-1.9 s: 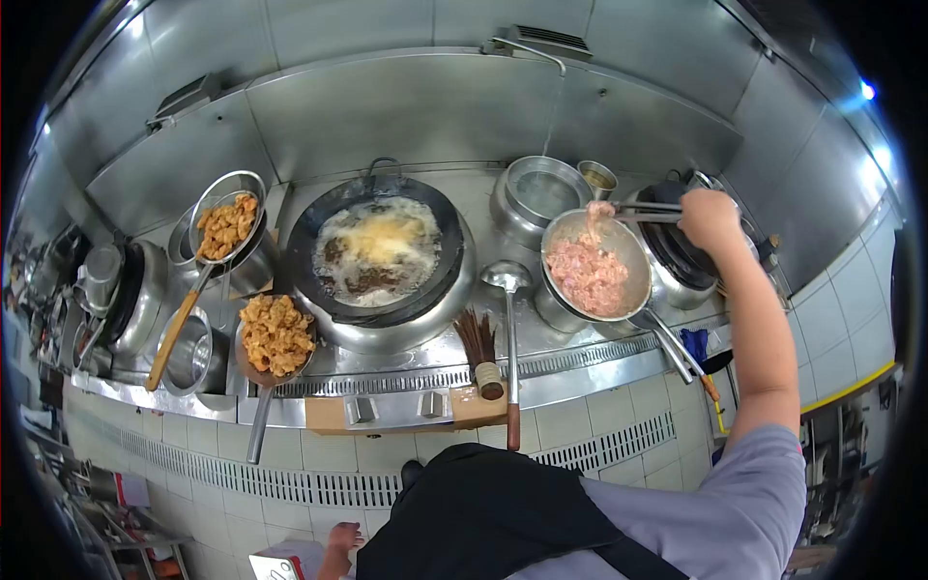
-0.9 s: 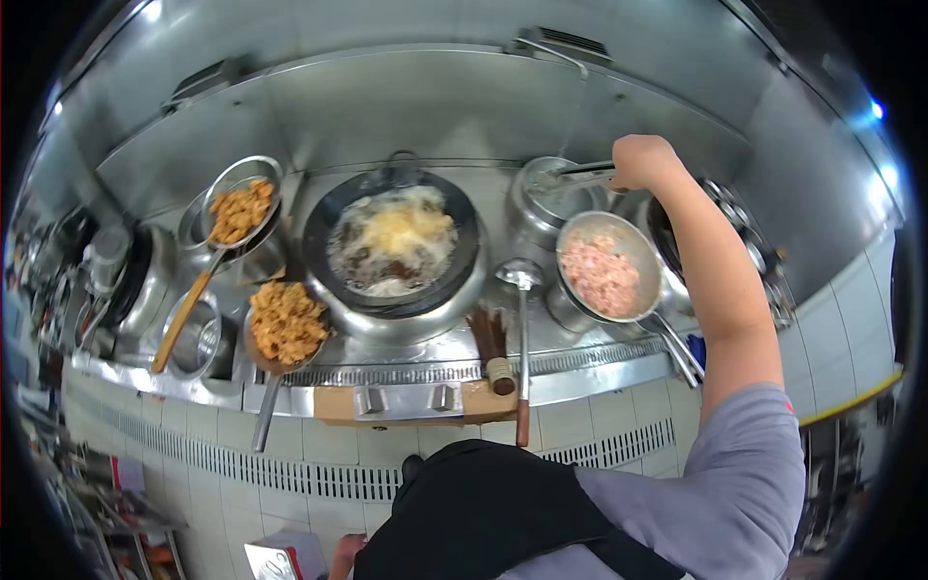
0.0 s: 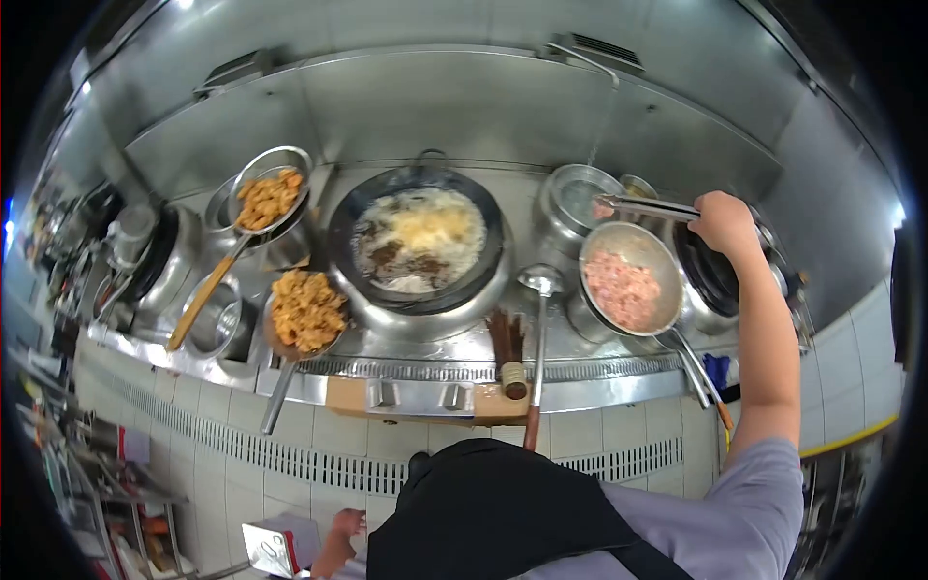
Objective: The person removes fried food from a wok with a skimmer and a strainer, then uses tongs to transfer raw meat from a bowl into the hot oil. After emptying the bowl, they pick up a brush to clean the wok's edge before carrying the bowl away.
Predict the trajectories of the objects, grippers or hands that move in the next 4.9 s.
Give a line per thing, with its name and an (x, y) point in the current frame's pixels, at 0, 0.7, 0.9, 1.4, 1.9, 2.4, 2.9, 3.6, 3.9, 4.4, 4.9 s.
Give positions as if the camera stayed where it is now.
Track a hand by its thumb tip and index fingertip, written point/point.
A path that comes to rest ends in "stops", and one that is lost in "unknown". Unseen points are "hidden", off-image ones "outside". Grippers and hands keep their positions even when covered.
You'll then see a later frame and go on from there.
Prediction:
metal tongs: (650, 207) (634, 217) (648, 265) (677, 261) (610, 205) (515, 213) (659, 276) (681, 195) (504, 169) (383, 191) (514, 157)
raw meat piece: hidden hidden hidden (637, 248) (523, 202) hidden hidden hidden hidden hidden hidden
raw meat piece: hidden hidden hidden hidden hidden hidden hidden (616, 194) (432, 201) (354, 221) hidden
left hand: (366, 513)/(364, 513) (363, 523)/(362, 523) (360, 514)/(359, 514) (358, 489)/(359, 491) (364, 511)/(363, 511) (365, 527)/(363, 523) (352, 497)/(353, 498) (361, 511)/(362, 509) (362, 512)/(365, 516) (372, 547)/(375, 551) (350, 517)/(352, 519)
right hand: (697, 228)/(704, 219) (672, 239)/(677, 237) (687, 270)/(687, 271) (712, 276)/(713, 276) (669, 218)/(677, 203) (570, 224)/(577, 217) (691, 284)/(690, 284) (731, 217)/(739, 206) (565, 162)/(573, 149) (417, 173)/(420, 172) (567, 158)/(571, 154)

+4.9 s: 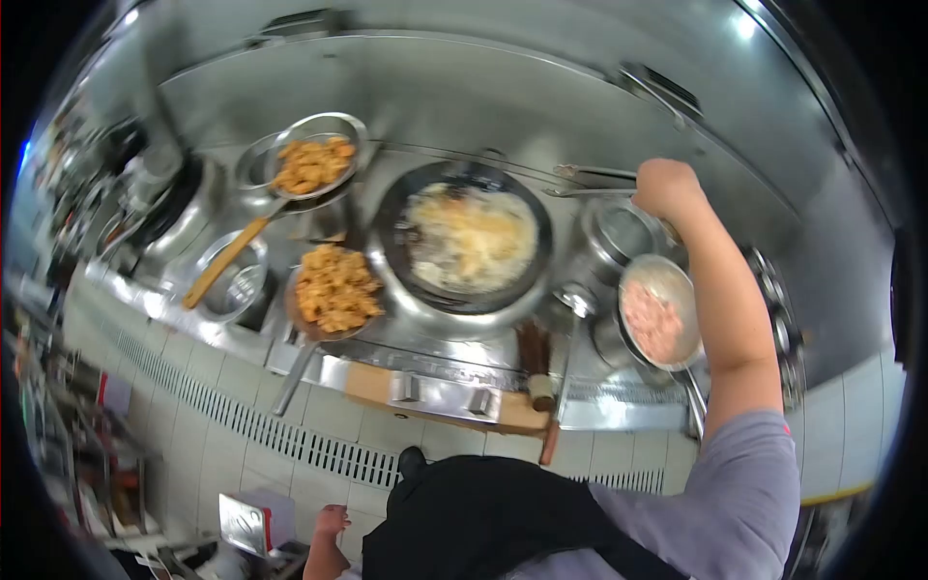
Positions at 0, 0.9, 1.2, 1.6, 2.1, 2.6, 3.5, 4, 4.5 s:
metal tongs: (597, 181) (723, 284) (606, 249) (504, 234) (684, 306) (700, 304) (604, 233) (675, 326) (700, 267)
raw meat piece: hidden (699, 273) (551, 246) (437, 250) hidden hidden hidden hidden hidden
left hand: (344, 507)/(345, 509) (361, 498)/(359, 495) (356, 498)/(355, 502) (356, 518)/(353, 515) (360, 506)/(358, 505) (364, 493)/(361, 489) (357, 505)/(356, 503) (359, 489)/(358, 489) (362, 493)/(359, 496)
right hand: (648, 195)/(650, 192) (752, 309)/(759, 303) (657, 269)/(667, 258) (551, 257)/(565, 251) (723, 323)/(728, 316) (730, 329)/(733, 328) (644, 272)/(659, 258) (702, 349)/(703, 348) (733, 303)/(743, 291)

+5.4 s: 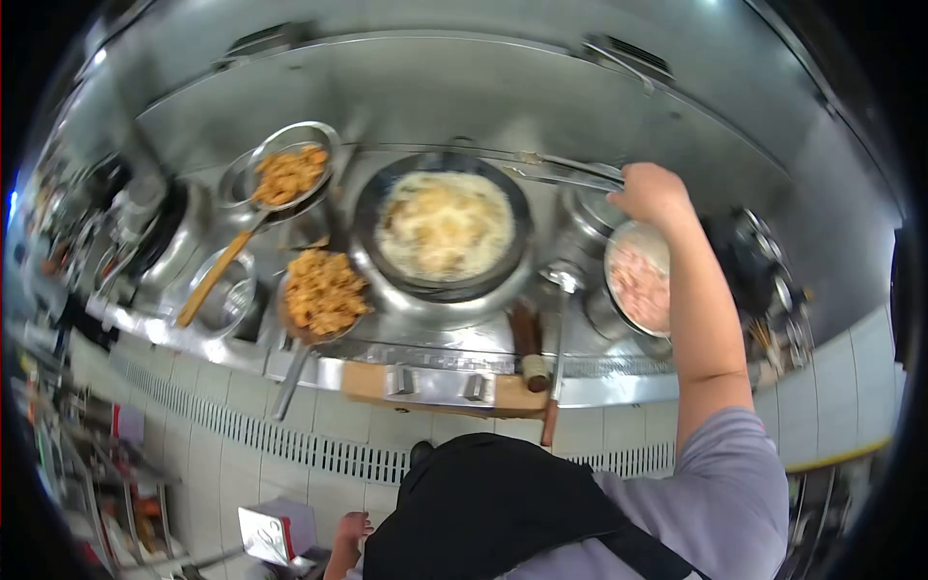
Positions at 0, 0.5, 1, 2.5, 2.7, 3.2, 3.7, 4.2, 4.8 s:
metal tongs: (571, 173) (659, 269) (678, 263) (581, 167) (667, 235) (676, 294) (696, 302) (661, 259) (554, 237)
raw meat piece: hidden hidden hidden hidden hidden hidden (667, 275) (609, 226) hidden
left hand: (371, 516)/(369, 516) (368, 478)/(366, 475) (377, 503)/(375, 500) (358, 517)/(360, 519) (347, 492)/(348, 495) (571, 374)/(558, 383) (630, 312)/(634, 320) (608, 354)/(597, 368) (383, 503)/(376, 496)
right hand: (618, 198)/(634, 191) (688, 293)/(690, 290) (707, 279)/(706, 278) (619, 195)/(637, 192) (702, 252)/(714, 247) (688, 312)/(693, 317) (712, 329)/(720, 326) (692, 286)/(697, 279) (589, 267)/(604, 263)

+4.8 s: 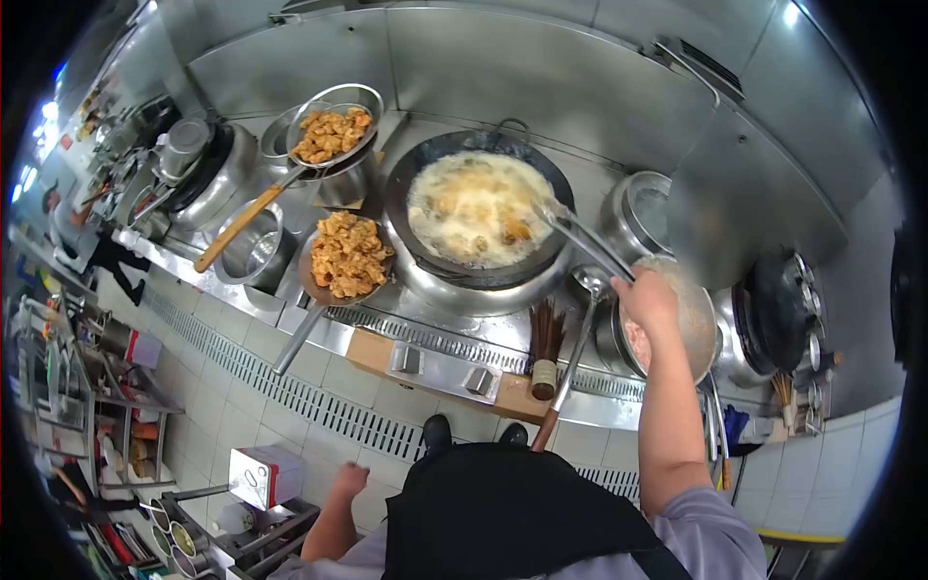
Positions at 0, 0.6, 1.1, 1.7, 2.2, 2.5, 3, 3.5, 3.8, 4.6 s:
metal tongs: (587, 241) (686, 318) (671, 243) (582, 193) (683, 315) (722, 318) (717, 210) (514, 152) (641, 168) (718, 293)
raw meat piece: hidden hidden hidden hidden hidden (692, 295) (649, 190) (454, 164) hidden hidden
left hand: (364, 474)/(359, 465) (365, 422)/(361, 421) (370, 480)/(363, 485) (371, 490)/(371, 499) (368, 434)/(368, 434) (374, 442)/(372, 438) (367, 455)/(363, 459) (375, 489)/(374, 491) (381, 486)/(381, 477) (380, 453)/(383, 446)
right hand: (618, 280)/(635, 279) (713, 347)/(719, 347) (721, 286)/(732, 269) (629, 229)/(645, 200) (718, 343)/(725, 338) (747, 356)/(760, 352) (763, 261)/(773, 244) (545, 176)/(564, 173) (687, 206)/(702, 196) (753, 331)/(762, 318)

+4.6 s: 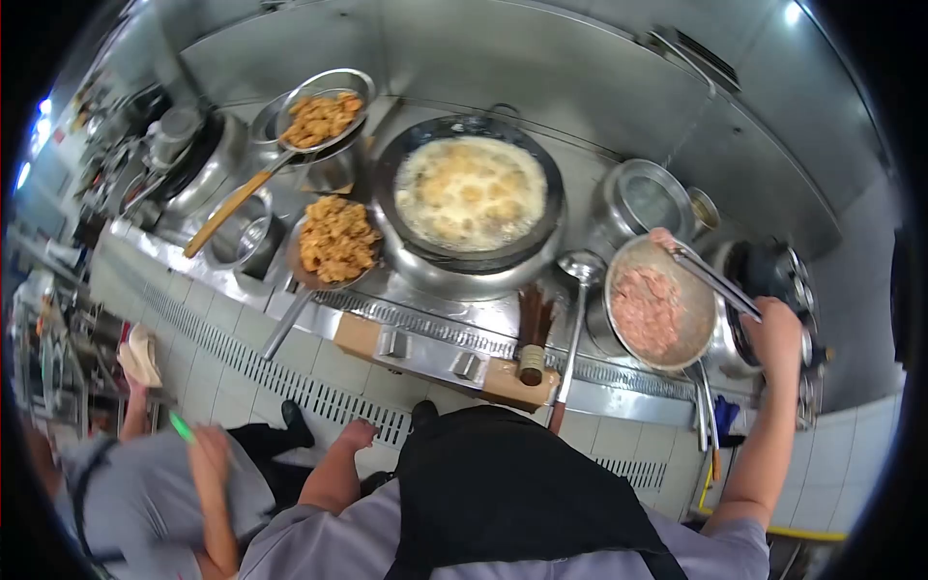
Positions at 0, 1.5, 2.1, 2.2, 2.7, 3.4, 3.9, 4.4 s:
metal tongs: (713, 280) (675, 330) (728, 280) (694, 263) (636, 238) (697, 322) (698, 232) (591, 188)
raw meat piece: hidden hidden (668, 233) (622, 214) hidden hidden hidden hidden
left hand: (371, 441)/(374, 434) (370, 403)/(367, 406) (359, 448)/(358, 448) (358, 449)/(357, 449) (368, 461)/(362, 459) (376, 409)/(376, 413) (359, 460)/(352, 458) (363, 449)/(361, 451)
right hand: (749, 320)/(758, 306) (710, 360)/(711, 358) (761, 329)/(772, 320) (734, 309)/(747, 299) (679, 282)/(693, 272) (722, 359)/(731, 354) (745, 291)/(755, 276) (611, 214)/(626, 217)

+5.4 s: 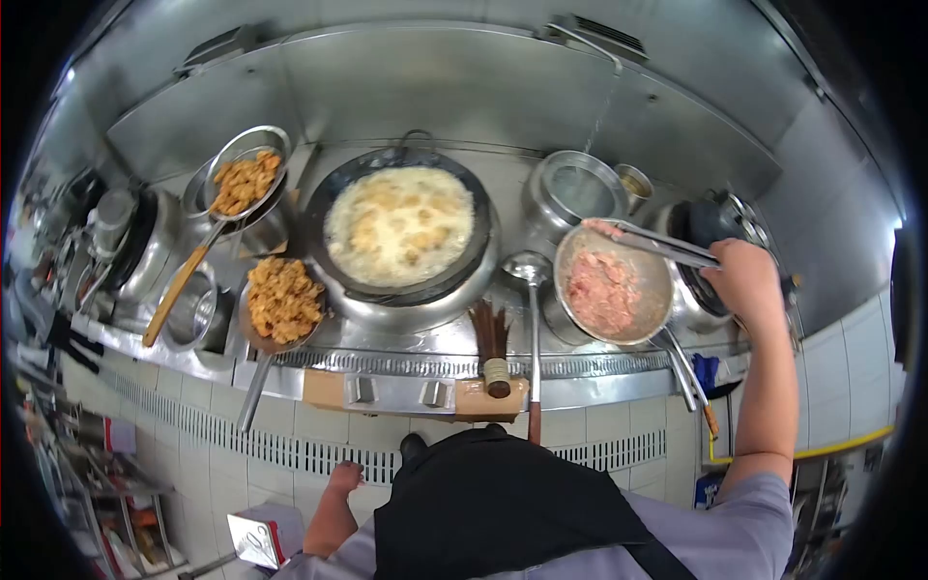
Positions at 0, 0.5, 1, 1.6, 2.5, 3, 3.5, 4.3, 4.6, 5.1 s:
metal tongs: (663, 245) (477, 249) (629, 293) (664, 256) (552, 194) (637, 301) (687, 271) (515, 172) (665, 264) (670, 275)
raw meat piece: (602, 228) (422, 257) (445, 243) (445, 243) hidden hidden hidden hidden hidden hidden
raw meat piece: hidden hidden hidden (601, 226) (348, 238) (348, 238) hidden hidden hidden hidden
left hand: (360, 469)/(358, 469) (368, 501)/(368, 509) (362, 500)/(359, 499) (364, 473)/(364, 476) (371, 521)/(369, 528) (466, 416)/(447, 427) (576, 308)/(574, 316) (519, 369)/(515, 381) (476, 381)/(478, 390) (467, 385)/(471, 392)
right hand: (710, 272)/(719, 260) (527, 259)/(540, 243) (676, 303)/(679, 299) (704, 287)/(713, 278) (597, 233)/(618, 205) (672, 323)/(675, 322) (719, 309)/(730, 302) (552, 206)/(571, 199) (699, 294)/(712, 285) (694, 306)/(708, 306)

